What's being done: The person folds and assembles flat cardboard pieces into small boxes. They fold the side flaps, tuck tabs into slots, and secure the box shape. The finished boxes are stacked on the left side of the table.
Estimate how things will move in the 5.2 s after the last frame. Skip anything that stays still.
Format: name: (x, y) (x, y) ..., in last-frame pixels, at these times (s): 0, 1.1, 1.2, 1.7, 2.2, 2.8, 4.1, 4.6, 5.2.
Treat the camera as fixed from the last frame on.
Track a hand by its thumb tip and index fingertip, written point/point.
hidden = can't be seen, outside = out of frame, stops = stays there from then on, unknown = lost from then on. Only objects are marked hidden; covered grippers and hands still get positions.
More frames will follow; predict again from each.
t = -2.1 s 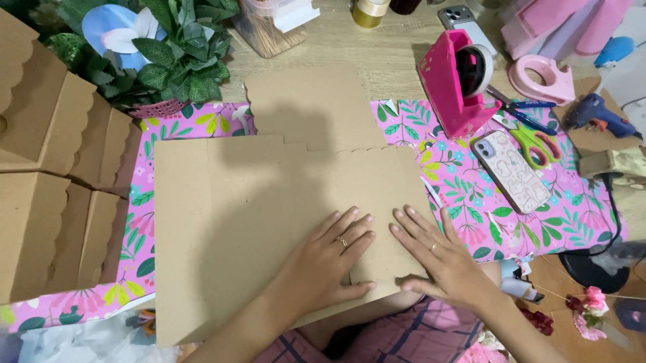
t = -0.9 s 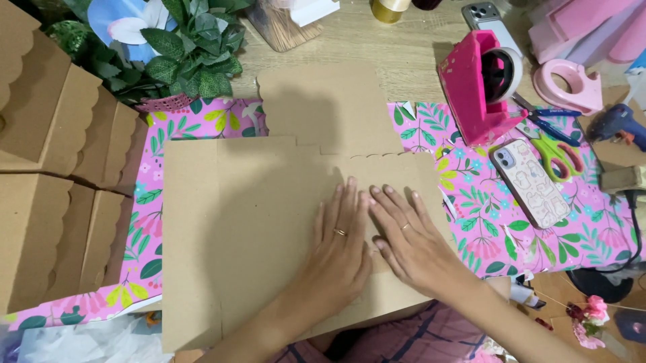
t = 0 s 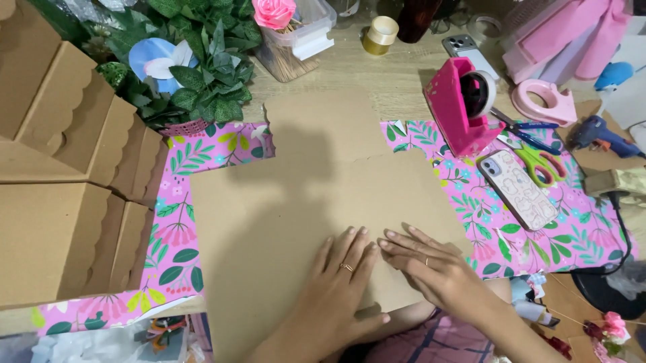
flat brown cardboard box blank: (328, 242) (328, 238) (328, 241) (326, 240) (362, 244) (358, 231) (344, 204) (340, 220) (350, 224)
left hand: (390, 319)/(376, 248) (340, 247)/(315, 207) (326, 263)/(313, 220) (304, 340)/(300, 292) (342, 346)/(332, 301) (335, 326)/(326, 261) (251, 207)/(259, 189) (242, 238)/(256, 215) (289, 310)/(282, 271)
right hand: (402, 269)/(384, 260) (344, 226)/(329, 197) (328, 229)/(315, 203) (322, 227)/(314, 222) (407, 269)/(427, 276) (375, 327)/(363, 262) (336, 231)/(303, 213) (288, 219)/(282, 206) (338, 320)/(317, 286)

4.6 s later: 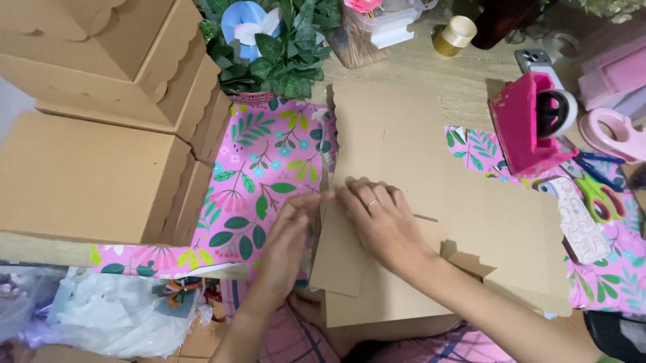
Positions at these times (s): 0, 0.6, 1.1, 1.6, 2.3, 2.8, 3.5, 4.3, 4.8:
flat brown cardboard box blank: (406, 217) (419, 223) (419, 218) (418, 216) (412, 214) (416, 214) (416, 222) (395, 177) (390, 174)
left hand: (307, 217)/(322, 196) (340, 296)/(340, 257) (347, 286)/(338, 259) (358, 200)/(354, 159) (297, 189)/(288, 158) (254, 221)/(238, 199) (331, 225)/(322, 185) (445, 295)/(450, 252) (444, 287)/(446, 242)
right hand: (349, 207)/(343, 192) (390, 316)/(376, 278) (360, 326)/(368, 282) (355, 323)/(364, 278) (335, 205)/(308, 184) (324, 229)/(310, 213) (510, 207)/(503, 183) (468, 228)/(474, 227) (473, 234)/(469, 206)

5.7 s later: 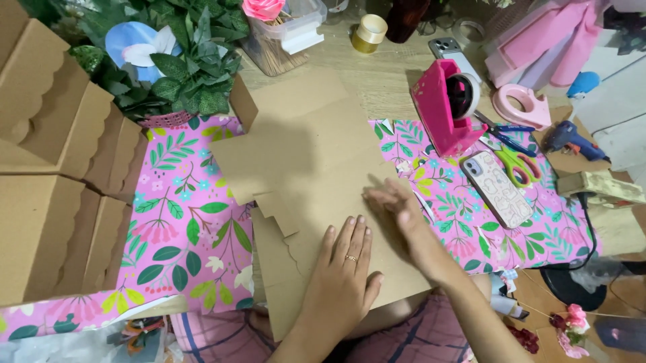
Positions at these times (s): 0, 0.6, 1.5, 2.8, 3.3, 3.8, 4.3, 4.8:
flat brown cardboard box blank: (318, 171) (355, 199) (352, 197) (357, 198) (347, 209) (345, 200) (353, 200) (352, 193)
left hand: (382, 275)/(369, 230) (407, 334)/(411, 283) (398, 336)/(406, 298) (368, 199)/(358, 165) (368, 203)/(356, 166) (342, 192)/(330, 151) (344, 186)/(331, 155) (351, 187)/(339, 150)
right hand: (401, 213)/(379, 179) (430, 208)/(424, 192) (379, 240)/(391, 200) (441, 105)/(405, 113) (357, 139)/(363, 111) (334, 157)/(346, 127) (378, 115)/(362, 120) (342, 133)/(356, 105)

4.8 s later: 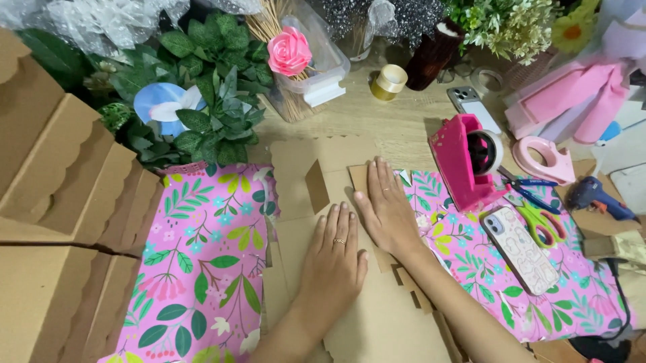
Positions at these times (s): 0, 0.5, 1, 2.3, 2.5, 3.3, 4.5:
flat brown cardboard box blank: (365, 257) (365, 274) (377, 283) (378, 290) (378, 289) (328, 288) (333, 283)
left hand: (365, 251)/(354, 213) (367, 252)/(372, 235) (323, 257)/(323, 240) (337, 246)/(328, 232) (337, 244)/(327, 235) (341, 199)/(339, 193) (408, 291)/(396, 292)
right hand: (357, 193)/(372, 162) (344, 206)/(368, 167) (419, 200)/(403, 187) (453, 218)/(431, 211) (463, 232)/(436, 215) (445, 298)/(422, 277) (437, 307)/(436, 303)

